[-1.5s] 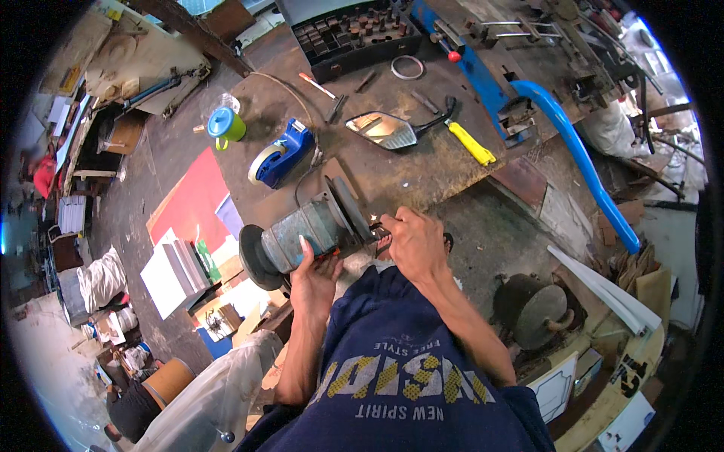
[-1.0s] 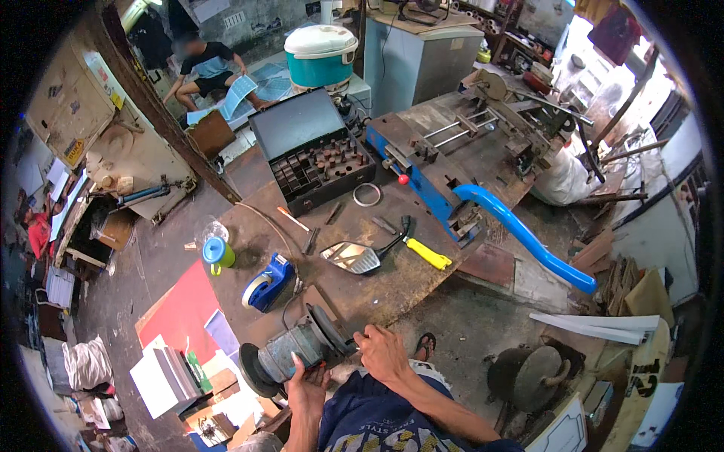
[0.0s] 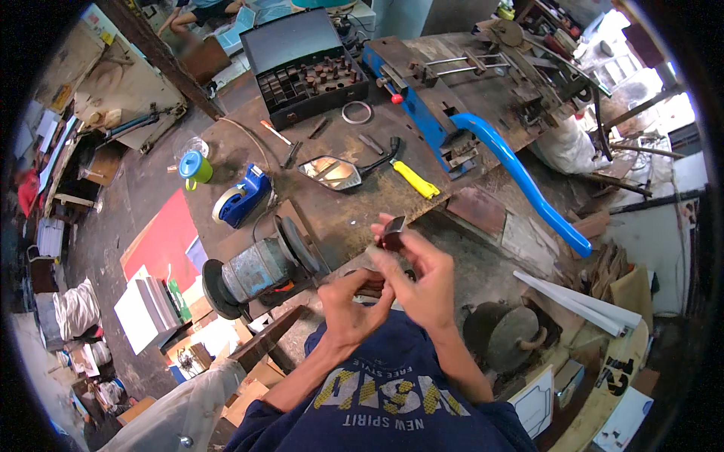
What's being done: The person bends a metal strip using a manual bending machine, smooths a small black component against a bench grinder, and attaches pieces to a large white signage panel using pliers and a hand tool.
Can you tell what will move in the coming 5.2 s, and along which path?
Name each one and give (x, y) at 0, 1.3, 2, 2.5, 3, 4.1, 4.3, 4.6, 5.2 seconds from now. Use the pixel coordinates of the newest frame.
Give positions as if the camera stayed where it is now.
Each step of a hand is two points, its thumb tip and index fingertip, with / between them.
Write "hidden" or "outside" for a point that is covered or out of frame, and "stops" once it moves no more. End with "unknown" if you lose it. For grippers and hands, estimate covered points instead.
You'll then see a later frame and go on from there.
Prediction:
curved metal strip: (388, 238) (324, 272) (478, 307) (476, 406) (493, 397) (482, 423) (484, 428) (503, 449) (590, 294)
left hand: (392, 284)/(386, 282) (255, 280)/(278, 280) (444, 345)/(460, 304) (469, 405)/(472, 404) (490, 393)/(493, 396) (470, 417)/(481, 424) (473, 421)/(484, 426) (496, 444)/(505, 448) (559, 287)/(579, 279)
right hand: (383, 245)/(381, 227) (339, 281)/(329, 263) (484, 326)/(486, 309) (447, 436)/(454, 436) outside outside outside outside/(500, 449) (598, 298)/(612, 289)

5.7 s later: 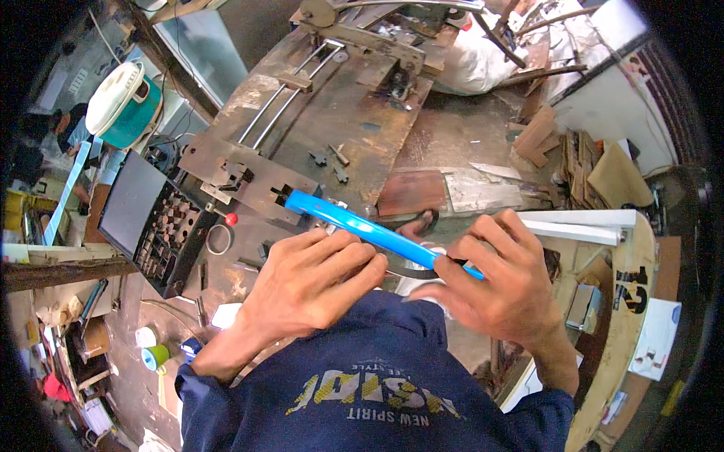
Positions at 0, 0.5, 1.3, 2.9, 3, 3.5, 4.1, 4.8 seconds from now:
curved metal strip: (409, 272) (319, 180) (219, 180) (221, 185) stops
blue bending machine lever: (379, 235) (379, 235) (372, 243) (381, 251) (375, 246) (379, 250) (382, 253) (381, 256)
left hand: (358, 291)/(382, 260) (298, 207)/(296, 179) (196, 194)/(204, 180) (198, 202)/(207, 187) (198, 205)/(209, 188) (202, 205)/(212, 190) (207, 204)/(216, 189) (214, 199)/(219, 188)
right hand: (434, 291)/(453, 276) (338, 184)/(360, 172) (400, 264)/(439, 267) (408, 264)/(447, 256) (397, 256)/(436, 257) (407, 266)/(432, 274) (410, 270)/(433, 266) (411, 273)/(440, 273)

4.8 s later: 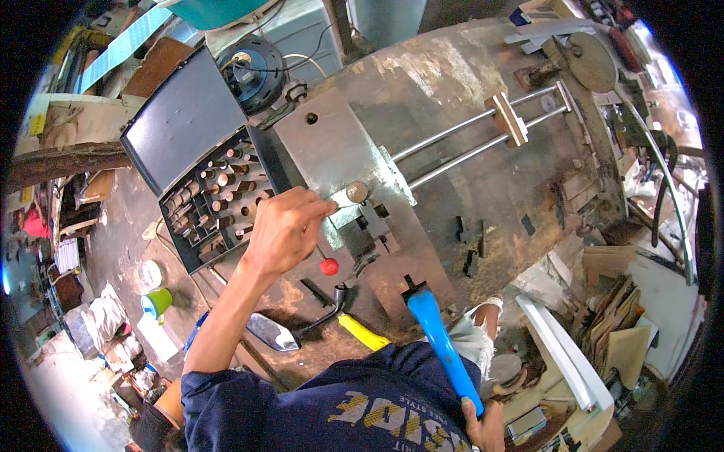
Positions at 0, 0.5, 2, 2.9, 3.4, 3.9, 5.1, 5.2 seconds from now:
curved metal strip: (346, 207) (353, 204) outside outside outside outside outside outside
blue bending machine lever: (445, 350) (446, 348) hidden (481, 430) stops
left hand: (316, 217)/(331, 207) (328, 217)/(338, 209) outside outside outside outside outside outside
right hand: (461, 404)/(475, 404) (460, 405)/(478, 402) outside outside outside outside outside outside

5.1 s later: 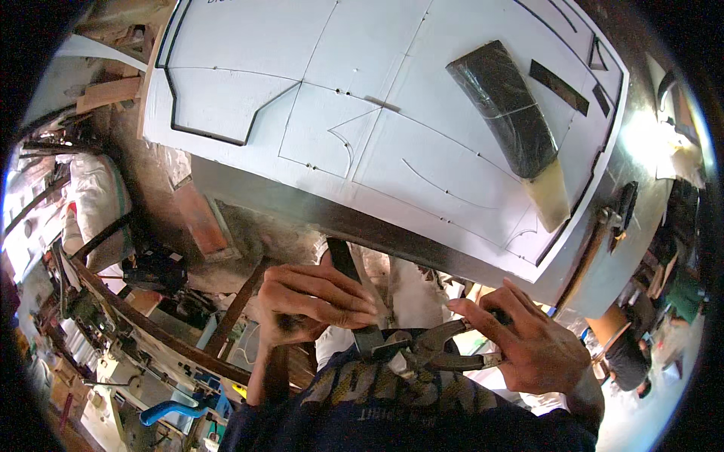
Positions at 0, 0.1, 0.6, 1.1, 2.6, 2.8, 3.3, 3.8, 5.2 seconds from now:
curved metal strip: (354, 294) (356, 297) (377, 336) (400, 303) (357, 159) (386, 215) (383, 287) (377, 293) (360, 160)
red-handled pliers: (441, 350) (439, 349) (442, 336) (450, 314) (548, 57) (588, 163) (458, 279) (446, 282) (506, 43)
left hand: (327, 319)/(354, 316) (326, 330)/(357, 324) (348, 321)/(360, 319) (353, 309)/(359, 307) (341, 229)/(338, 191) (332, 255)/(335, 237) (335, 288)/(336, 285) (330, 291)/(330, 286) (347, 227)/(342, 188)
right hand: (488, 350)/(456, 305) (496, 353)/(458, 304) (481, 360)/(465, 313) (491, 338)/(475, 297) (574, 122)/(573, 87) (556, 246)/(543, 193) (504, 315)/(457, 255) (487, 321)/(447, 263) (552, 69)/(562, 42)

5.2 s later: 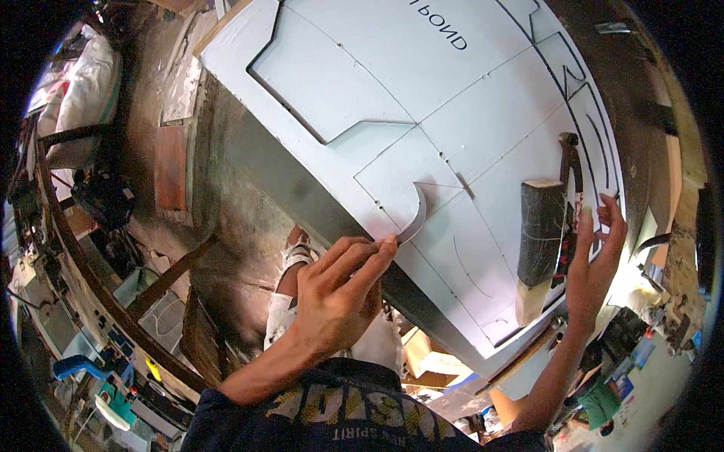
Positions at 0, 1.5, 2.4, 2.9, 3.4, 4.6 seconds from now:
curved metal strip: (417, 217) (422, 213) (420, 216) (419, 208) (392, 207) (414, 232)
black-wrapped block mallet with cream tip: (540, 245) (560, 281) (549, 301) (512, 341) (531, 218) (534, 233)
left hand: (372, 267)/(394, 235) (374, 279)/(392, 237) (379, 279)/(392, 237) (365, 282)/(388, 240) (386, 260)/(387, 209) (366, 270)/(383, 241)
right hand: (584, 215)/(600, 197) (622, 364)/(644, 264) (568, 433)/(598, 347) (498, 442)/(519, 376) (539, 214)/(580, 199) (491, 312)/(495, 304)

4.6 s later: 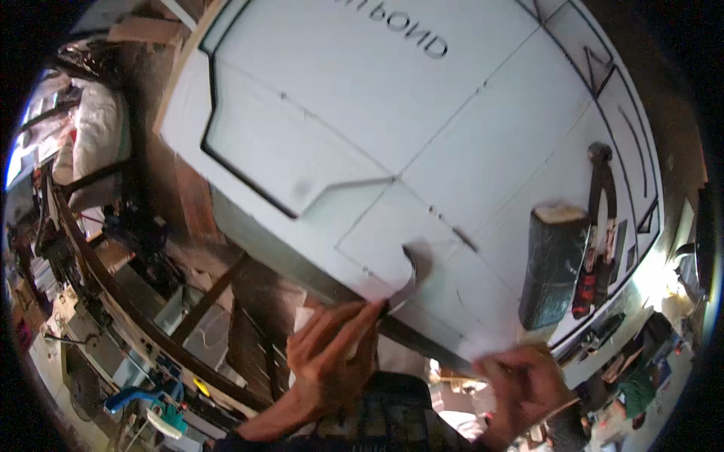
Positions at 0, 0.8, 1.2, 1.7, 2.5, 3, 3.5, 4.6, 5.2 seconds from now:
curved metal strip: (408, 279) (407, 265) (409, 268) (410, 270) (404, 273) outside hidden (69, 258) (68, 256)
thin metal scriber: hidden (408, 295) (411, 296) (410, 298) (495, 307) hidden hidden hidden hidden
long rusty cutter lever: hidden hidden hidden hidden hidden hidden hidden (47, 220) (33, 277)
left hand: (363, 320)/(372, 297) (352, 314)/(368, 290) (354, 322)/(371, 293) (360, 328)/(371, 292) (358, 304)/(368, 288) outside/(198, 451) unknown
right hand: (492, 357)/(500, 347) (417, 306)/(425, 309) (414, 306)/(422, 315) (412, 306)/(419, 316) (498, 331)/(527, 310) outside unknown

